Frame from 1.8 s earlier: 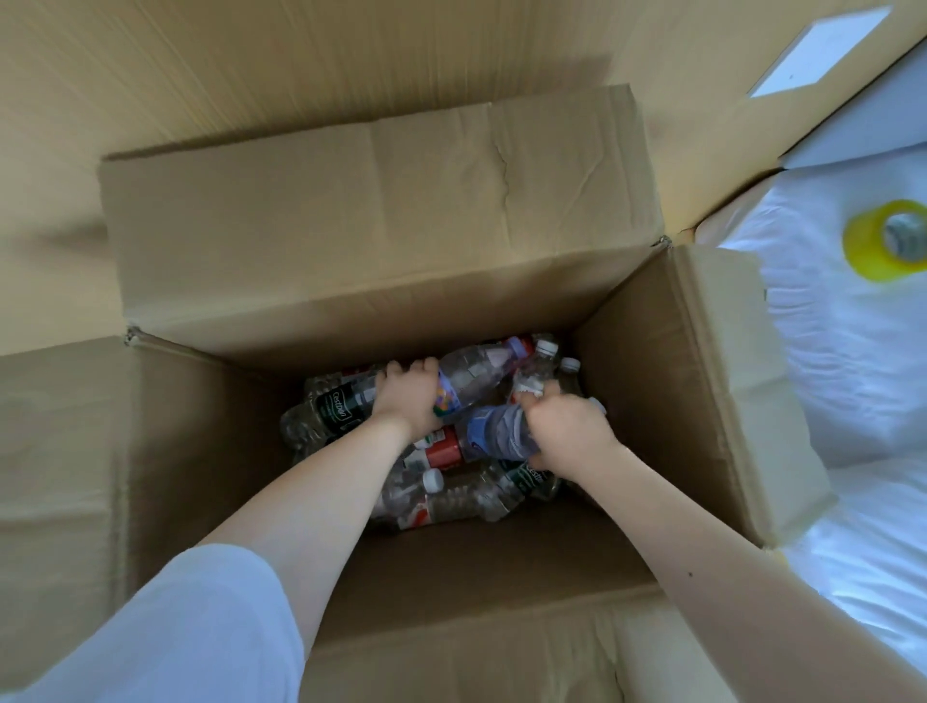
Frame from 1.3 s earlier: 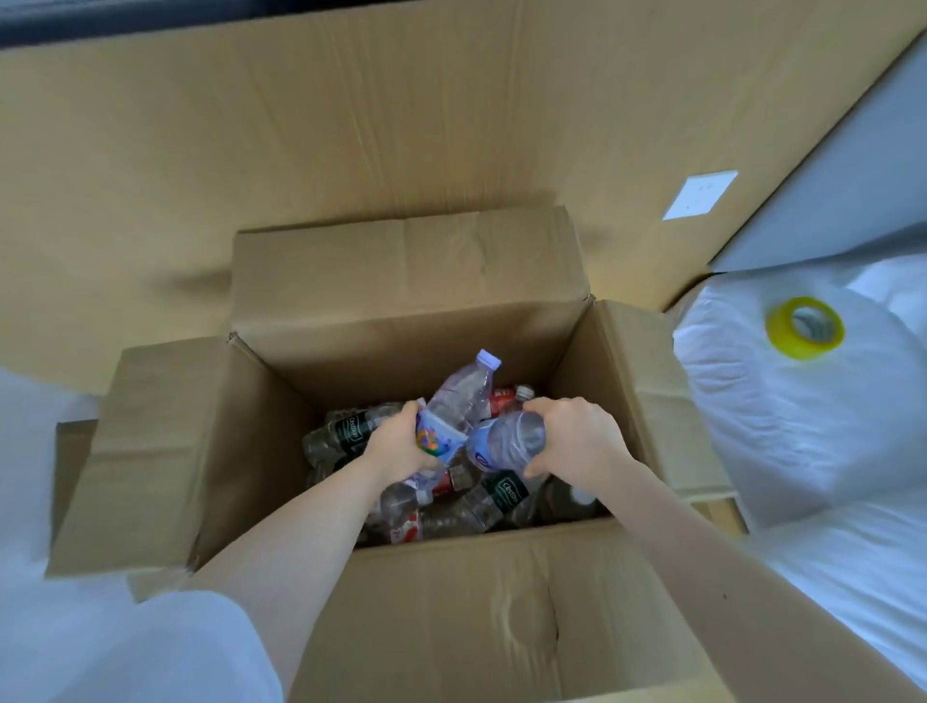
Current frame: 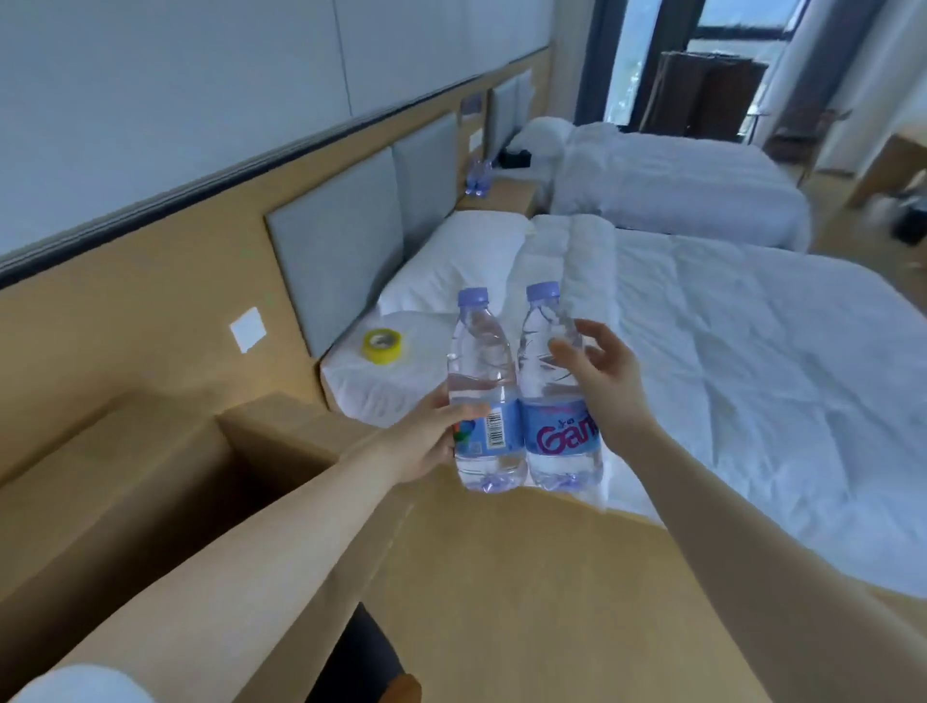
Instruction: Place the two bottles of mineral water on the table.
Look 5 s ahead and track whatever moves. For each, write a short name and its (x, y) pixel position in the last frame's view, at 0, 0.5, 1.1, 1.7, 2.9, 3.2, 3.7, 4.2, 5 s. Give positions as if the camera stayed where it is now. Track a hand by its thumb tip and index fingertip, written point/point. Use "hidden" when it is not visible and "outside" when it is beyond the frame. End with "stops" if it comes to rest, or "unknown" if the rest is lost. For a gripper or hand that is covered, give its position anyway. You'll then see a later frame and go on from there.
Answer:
clear Ganten water bottle with purple cap: (484, 394) outside outside outside outside outside outside outside outside
clear Ganten water bottle with purple cap: (556, 391) outside outside outside outside outside outside outside outside
left hand: (499, 422)/(496, 394) outside outside outside outside outside outside outside outside
right hand: (550, 343)/(558, 330) outside outside outside outside outside outside outside outside

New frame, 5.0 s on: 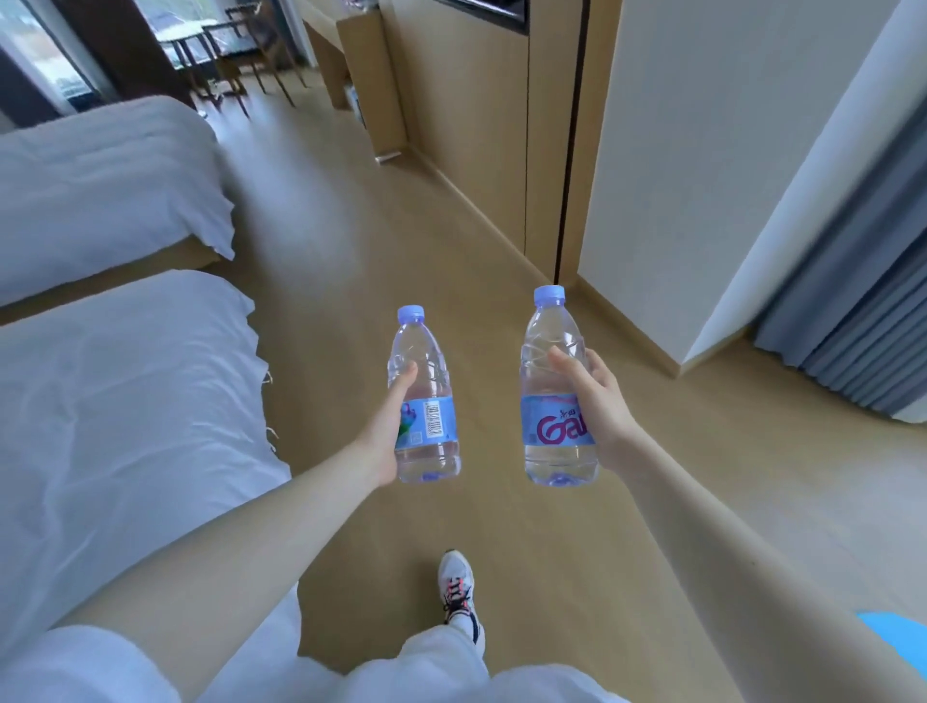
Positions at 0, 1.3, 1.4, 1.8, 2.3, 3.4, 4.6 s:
clear Ganten water bottle with purple cap: (422, 399) (334, 203) (333, 188) (320, 137) (289, 119) (248, 81) (225, 41)
clear Ganten water bottle with purple cap: (556, 391) (390, 176) (383, 160) (361, 104) (321, 91) (271, 58) (247, 27)
left hand: (421, 365)/(443, 404) (328, 178)/(347, 204) (329, 165)/(345, 190) (314, 116)/(330, 140) (282, 100)/(299, 124) (242, 62)/(257, 87) (219, 26)/(232, 45)
right hand: (544, 351)/(543, 353) (380, 146)/(381, 170) (371, 132)/(374, 157) (349, 79)/(353, 102) (307, 71)/(313, 86) (258, 36)/(267, 57) (237, 9)/(246, 26)

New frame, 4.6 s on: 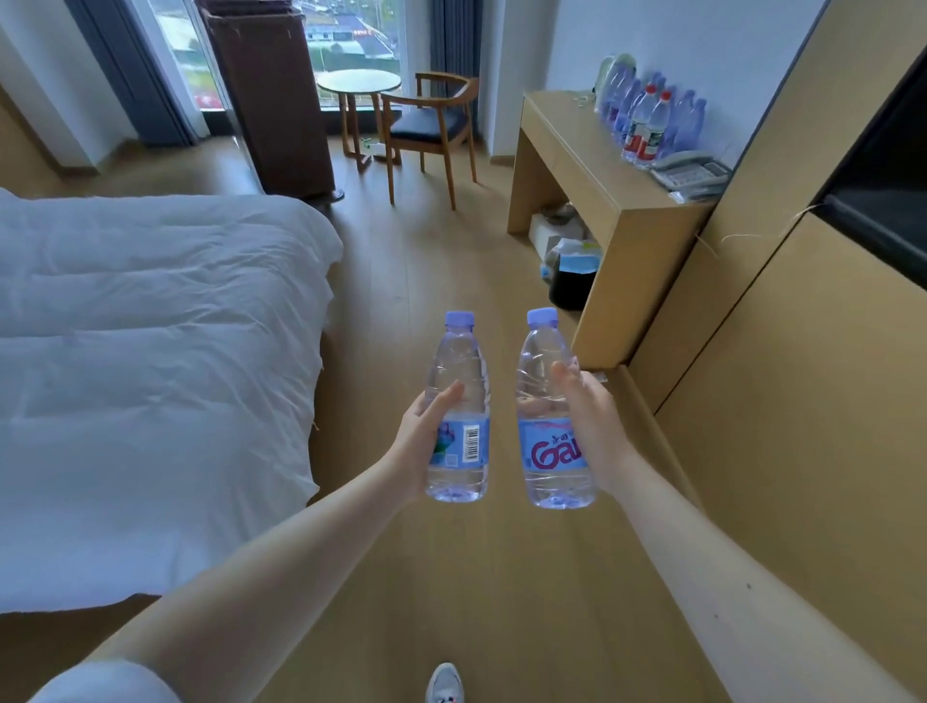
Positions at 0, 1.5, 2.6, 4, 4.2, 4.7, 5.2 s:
clear Ganten water bottle with purple cap: (458, 410) (456, 211) (449, 138) (496, 87) (498, 78) (525, 75) (555, 71)
clear Ganten water bottle with purple cap: (553, 413) (504, 201) (484, 132) (523, 87) (521, 78) (546, 77) (574, 68)
left hand: (464, 390)/(466, 397) (459, 192)/(460, 216) (448, 117)/(458, 146) (500, 75)/(501, 90) (503, 68)/(503, 79) (529, 58)/(532, 83) (561, 59)/(560, 76)
right hand: (548, 361)/(540, 378) (499, 170)/(498, 193) (482, 106)/(483, 127) (526, 70)/(523, 83) (526, 64)/(522, 73) (553, 61)/(549, 71) (573, 50)/(579, 66)

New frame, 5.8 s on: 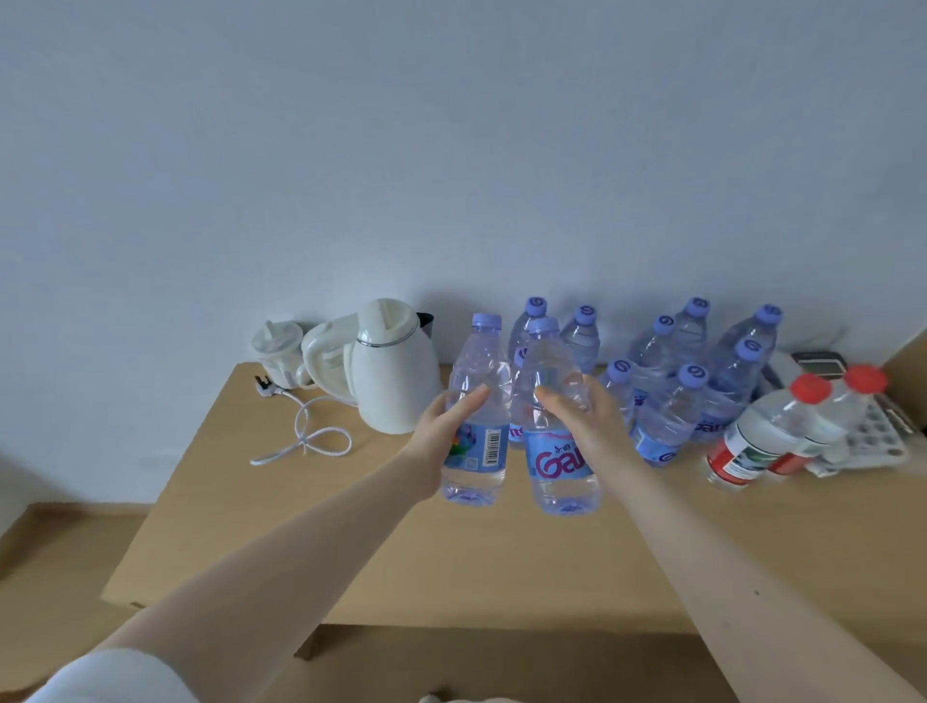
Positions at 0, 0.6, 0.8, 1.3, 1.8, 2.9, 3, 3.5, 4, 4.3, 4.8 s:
clear Ganten water bottle with purple cap: (478, 413) (471, 419) (467, 417) (464, 436) (455, 449) (454, 447) (454, 447) (454, 447) hidden hidden hidden
clear Ganten water bottle with purple cap: (558, 419) (547, 428) (538, 426) (536, 441) (533, 449) (530, 452) (530, 452) (530, 452) hidden hidden hidden
left hand: (488, 392)/(482, 398) (490, 407)/(477, 396) (483, 428)/(463, 406) (479, 459)/(454, 428) (469, 473)/(445, 441) (463, 546)/(459, 519) (506, 575)/(504, 542) outside unknown
right hand: (535, 387)/(549, 383) (524, 399)/(552, 393) (509, 418)/(555, 393) (510, 448)/(552, 414) (511, 467)/(546, 434) (593, 593)/(627, 575) (643, 650)/(681, 631) outside unknown

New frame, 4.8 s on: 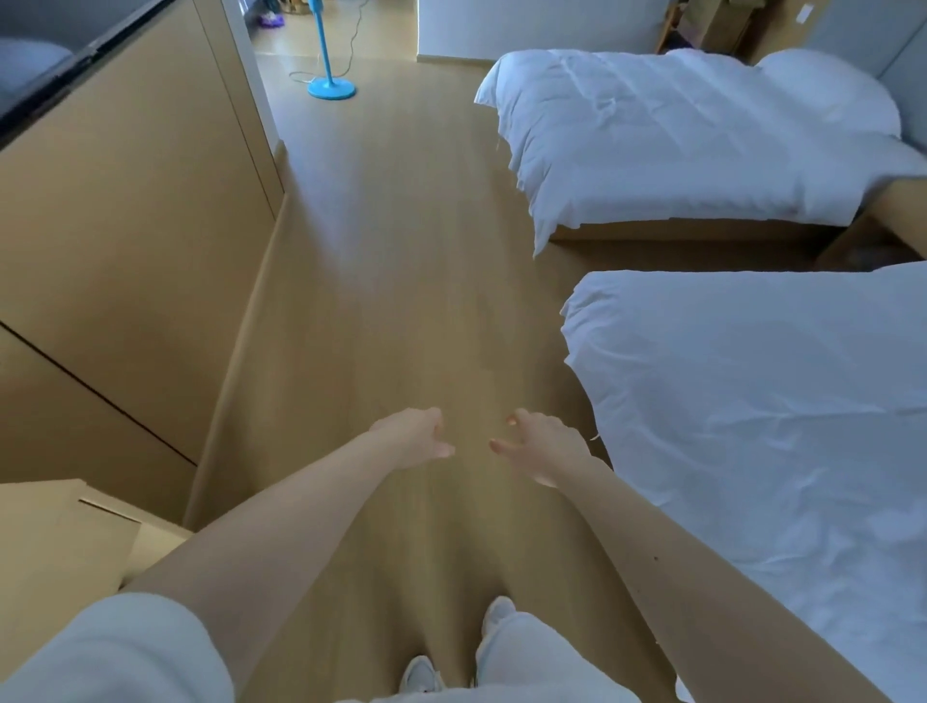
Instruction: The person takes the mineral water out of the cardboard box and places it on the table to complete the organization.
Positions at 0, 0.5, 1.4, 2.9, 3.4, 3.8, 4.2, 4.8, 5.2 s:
left hand: (453, 445)/(437, 423) (484, 312)/(468, 303) (478, 206)/(465, 206) (448, 89)/(440, 91) (450, 72)/(444, 73) (428, 45)/(423, 47) (430, 43)/(425, 45) (450, 27)/(444, 30) (453, 23)/(448, 25)
right hand: (492, 439)/(509, 418) (511, 295)/(521, 289) (504, 195)/(512, 198) (466, 81)/(471, 86) (464, 68)/(471, 73) (443, 40)/(450, 44) (442, 36)/(448, 41) (462, 23)/(465, 29) (464, 20)/(467, 25)

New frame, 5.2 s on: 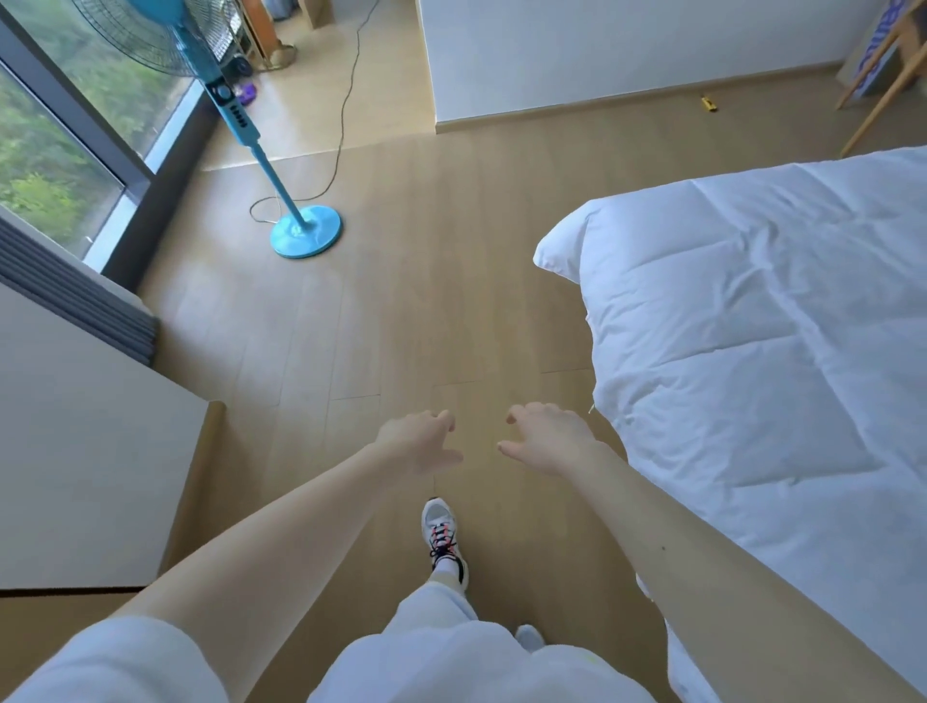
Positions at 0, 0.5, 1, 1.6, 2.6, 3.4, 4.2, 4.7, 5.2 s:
left hand: (461, 448)/(448, 423) (403, 305)/(395, 296) (393, 249)/(387, 242) (445, 139)/(438, 139) (476, 40)/(477, 42) (510, 4)/(509, 8) outside outside outside
right hand: (497, 438)/(509, 415) (430, 295)/(445, 282) (415, 238)/(428, 229) (465, 135)/(474, 134) (491, 37)/(503, 39) (526, 3)/(536, 6) outside outside outside

